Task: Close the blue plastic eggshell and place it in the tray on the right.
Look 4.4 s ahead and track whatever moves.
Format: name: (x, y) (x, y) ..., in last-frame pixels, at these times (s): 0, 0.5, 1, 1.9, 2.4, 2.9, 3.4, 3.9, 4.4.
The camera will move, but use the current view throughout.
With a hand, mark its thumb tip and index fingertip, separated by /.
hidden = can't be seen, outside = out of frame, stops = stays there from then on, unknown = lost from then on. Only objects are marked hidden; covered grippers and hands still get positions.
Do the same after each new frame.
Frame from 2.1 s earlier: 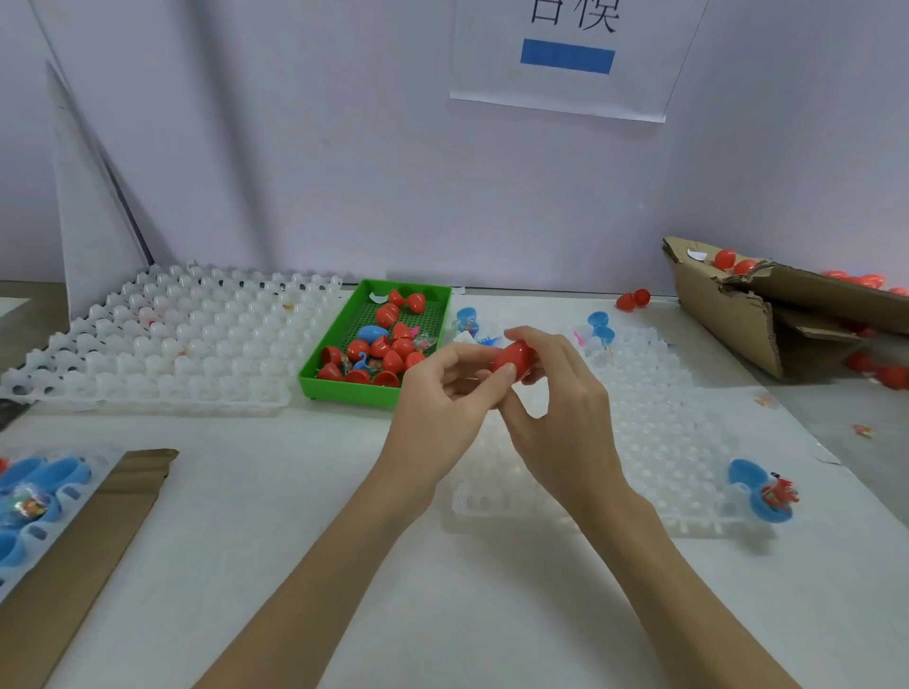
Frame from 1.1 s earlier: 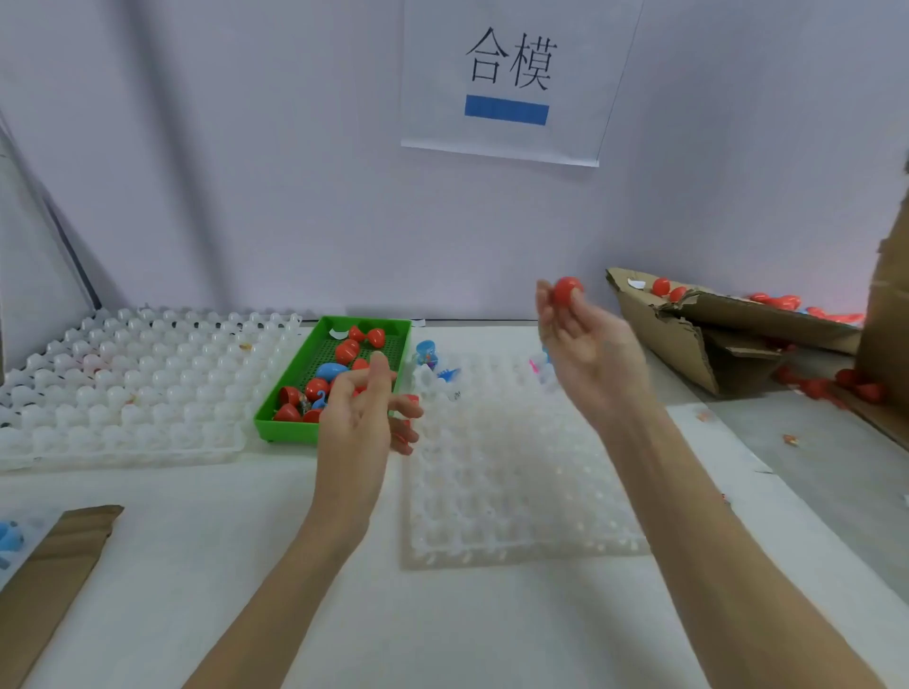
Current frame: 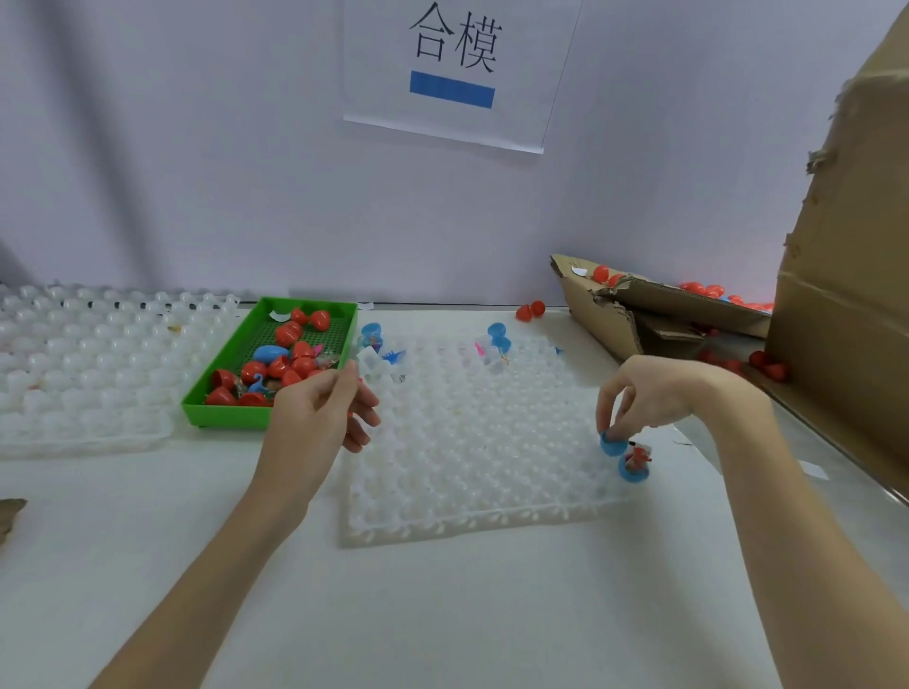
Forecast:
blue plastic eggshell: (625, 457) (425, 414) (390, 371) (362, 370) (358, 366) (354, 366) (376, 372) (366, 371) (368, 372)
left hand: (350, 361)/(371, 405) (445, 439)/(414, 399) (386, 381)/(377, 365) (369, 375)/(367, 346) (374, 375)/(365, 348) (374, 367)/(362, 360) (403, 391)/(390, 366) (398, 379)/(379, 375) (392, 381)/(378, 373)
right hand: (604, 437)/(600, 432) (444, 406)/(441, 404) (431, 370)/(408, 361) (393, 377)/(385, 362) (400, 371)/(386, 355) (373, 398)/(374, 338) (378, 380)/(387, 363) (370, 376)/(382, 358) (375, 384)/(384, 350)

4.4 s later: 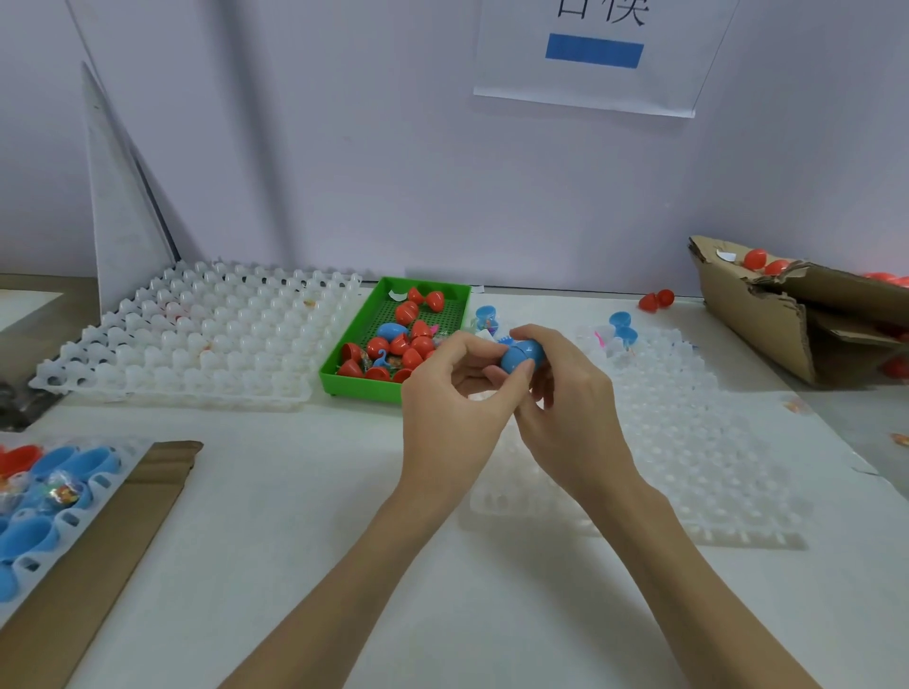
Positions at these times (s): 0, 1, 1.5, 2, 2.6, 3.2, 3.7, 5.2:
blue plastic eggshell: (521, 355) (520, 362) (518, 366) (513, 349) (515, 344) (503, 340) (507, 342) (524, 348)
left hand: (523, 367)/(509, 357) (525, 369)/(510, 356) (524, 372)/(510, 351) (513, 348)/(501, 339) (526, 365)/(499, 341) (489, 337)/(525, 344) (491, 332)/(528, 349) (515, 341)/(545, 352)
right hand: (502, 368)/(513, 334) (497, 367)/(507, 361) (492, 370)/(505, 365) (497, 367)/(516, 331) (511, 371)/(514, 323) (492, 363)/(503, 313) (498, 363)/(515, 309) (519, 365)/(510, 331)

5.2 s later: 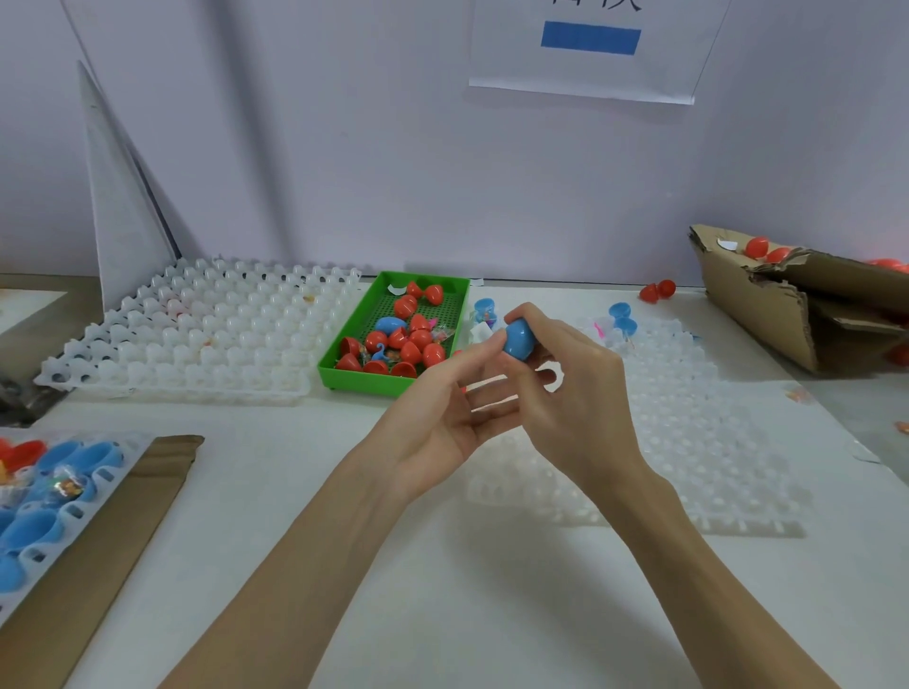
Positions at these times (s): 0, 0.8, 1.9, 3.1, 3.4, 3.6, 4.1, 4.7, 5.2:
blue plastic eggshell: (518, 340) (492, 340) (499, 348) (497, 344) (495, 346) (507, 350) (514, 343) (513, 344) (502, 337)
left hand: (509, 332)/(539, 343) (490, 354)/(485, 323) (507, 367)/(501, 334) (511, 354)/(495, 342) (502, 342)/(514, 356) (508, 340)/(533, 354) (500, 326)/(533, 357) (504, 327)/(532, 356) (489, 321)/(534, 347)
right hand: (514, 356)/(505, 323) (524, 349)/(505, 317) (526, 346)/(510, 328) (526, 345)/(505, 320) (486, 373)/(492, 325) (494, 377)/(495, 331) (501, 359)/(504, 327) (511, 361)/(507, 322) (491, 356)/(517, 296)

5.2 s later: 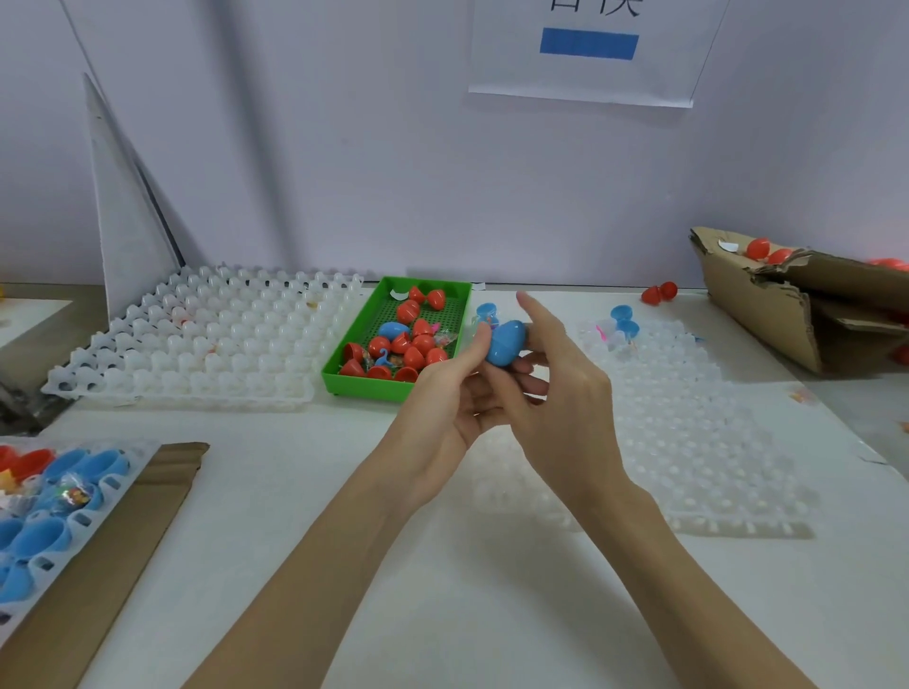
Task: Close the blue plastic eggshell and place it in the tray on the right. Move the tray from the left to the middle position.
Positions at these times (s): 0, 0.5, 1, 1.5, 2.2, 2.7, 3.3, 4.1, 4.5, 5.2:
blue plastic eggshell: (506, 342) (528, 344) (892, 257) stops
empty white plastic egg tray: (622, 415) (622, 415) (622, 415) (620, 416) (616, 347) (599, 259) (496, 158) (205, 330) stops
egg tray filled with red and blue shells and toys: (43, 511) (43, 511) (43, 511) (43, 511) (43, 511) (43, 511) (43, 511) (43, 511) outside outside
left hand: (492, 326)/(537, 351) (439, 307)/(466, 354) (433, 326)/(452, 373) (523, 420)/(471, 445) (464, 357)/(468, 391) (501, 384)/(528, 415) (381, 313)/(391, 310) outside outside outside
right hand: (495, 361)/(519, 301) (514, 346)/(509, 350) (675, 291)/(663, 290) (703, 382)/(727, 370) (781, 308)/(718, 337) (691, 96)/(675, 119) outside (285, 311)/(329, 327) (36, 561)/(31, 577) (169, 562)/(190, 533)

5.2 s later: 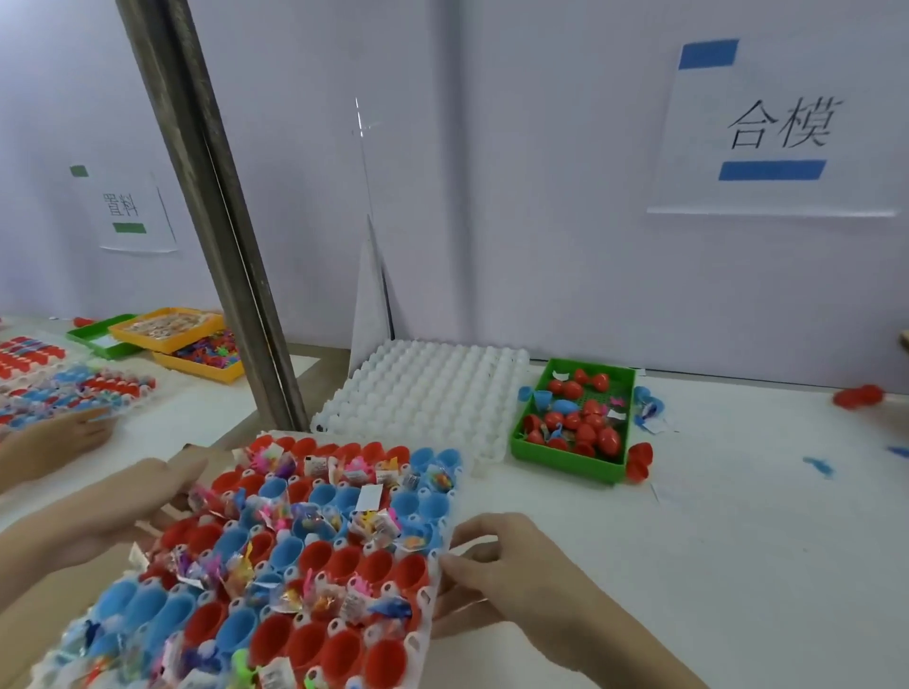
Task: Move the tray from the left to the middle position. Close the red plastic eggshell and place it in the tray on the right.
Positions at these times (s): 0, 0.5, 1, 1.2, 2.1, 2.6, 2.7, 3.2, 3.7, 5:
egg tray filled with red and blue shells and toys: (277, 568) (711, 573) (847, 562) (814, 548) stops
red plastic eggshell: (261, 452) (261, 452) (261, 452) (261, 452) (659, 426) (665, 414) (659, 417) (648, 431) (633, 439) (637, 428)
left hand: (201, 456)/(197, 505) (529, 438)/(542, 487) (693, 436)/(685, 482) (666, 433)/(662, 468) (610, 437)/(625, 455) (625, 434)/(635, 444) (651, 435)/(641, 425) (655, 445)/(656, 421) (654, 451)/(670, 432) (659, 440)/(635, 400)
right hand: (441, 562)/(445, 546) (905, 586)/(874, 566) outside outside (661, 407)/(657, 404) (679, 392)/(680, 398) (675, 396)/(677, 405) (695, 417)/(694, 419) (673, 420)/(681, 412) (677, 417)/(682, 401)

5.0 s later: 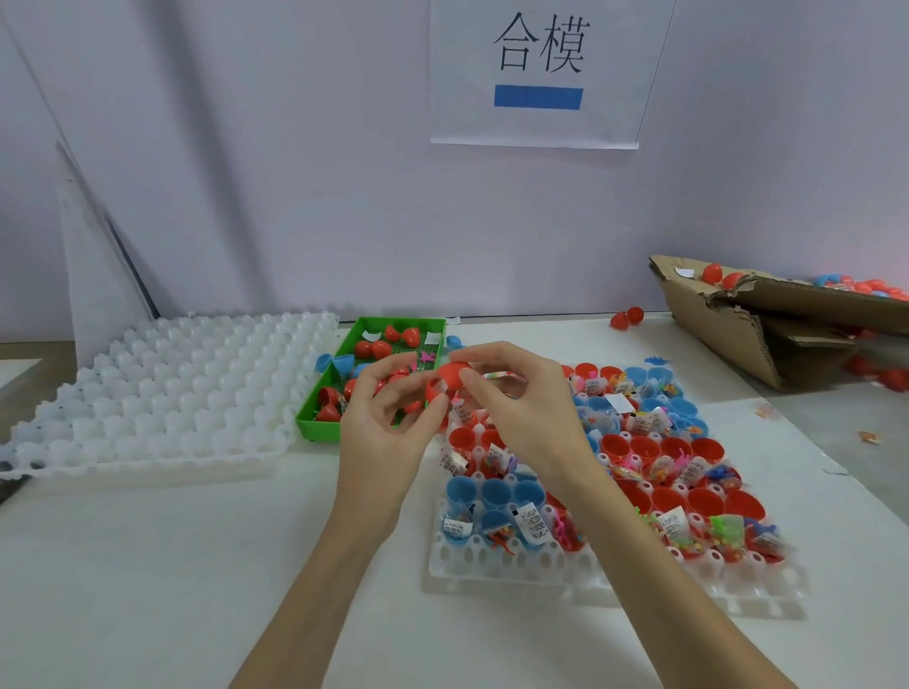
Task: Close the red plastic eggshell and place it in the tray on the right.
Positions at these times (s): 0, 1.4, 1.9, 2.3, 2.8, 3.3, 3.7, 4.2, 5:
red plastic eggshell: (447, 381) (441, 381) (444, 382) (460, 390) (448, 393) (447, 383) (445, 382) (433, 383) (421, 390)
left hand: (444, 395)/(415, 355) (441, 394)/(430, 356) (427, 378)/(436, 370) (440, 382)/(450, 378) (443, 390)/(439, 382) (437, 380)/(436, 384) (422, 381)/(436, 388) (428, 376)/(449, 379) (416, 372)/(451, 378)
right hand: (458, 367)/(455, 349) (449, 367)/(440, 348) (423, 401)/(434, 346) (443, 397)/(441, 364) (439, 401)/(435, 351) (439, 391)/(436, 365) (430, 391)/(439, 350) (422, 398)/(440, 344) (409, 407)/(419, 346)

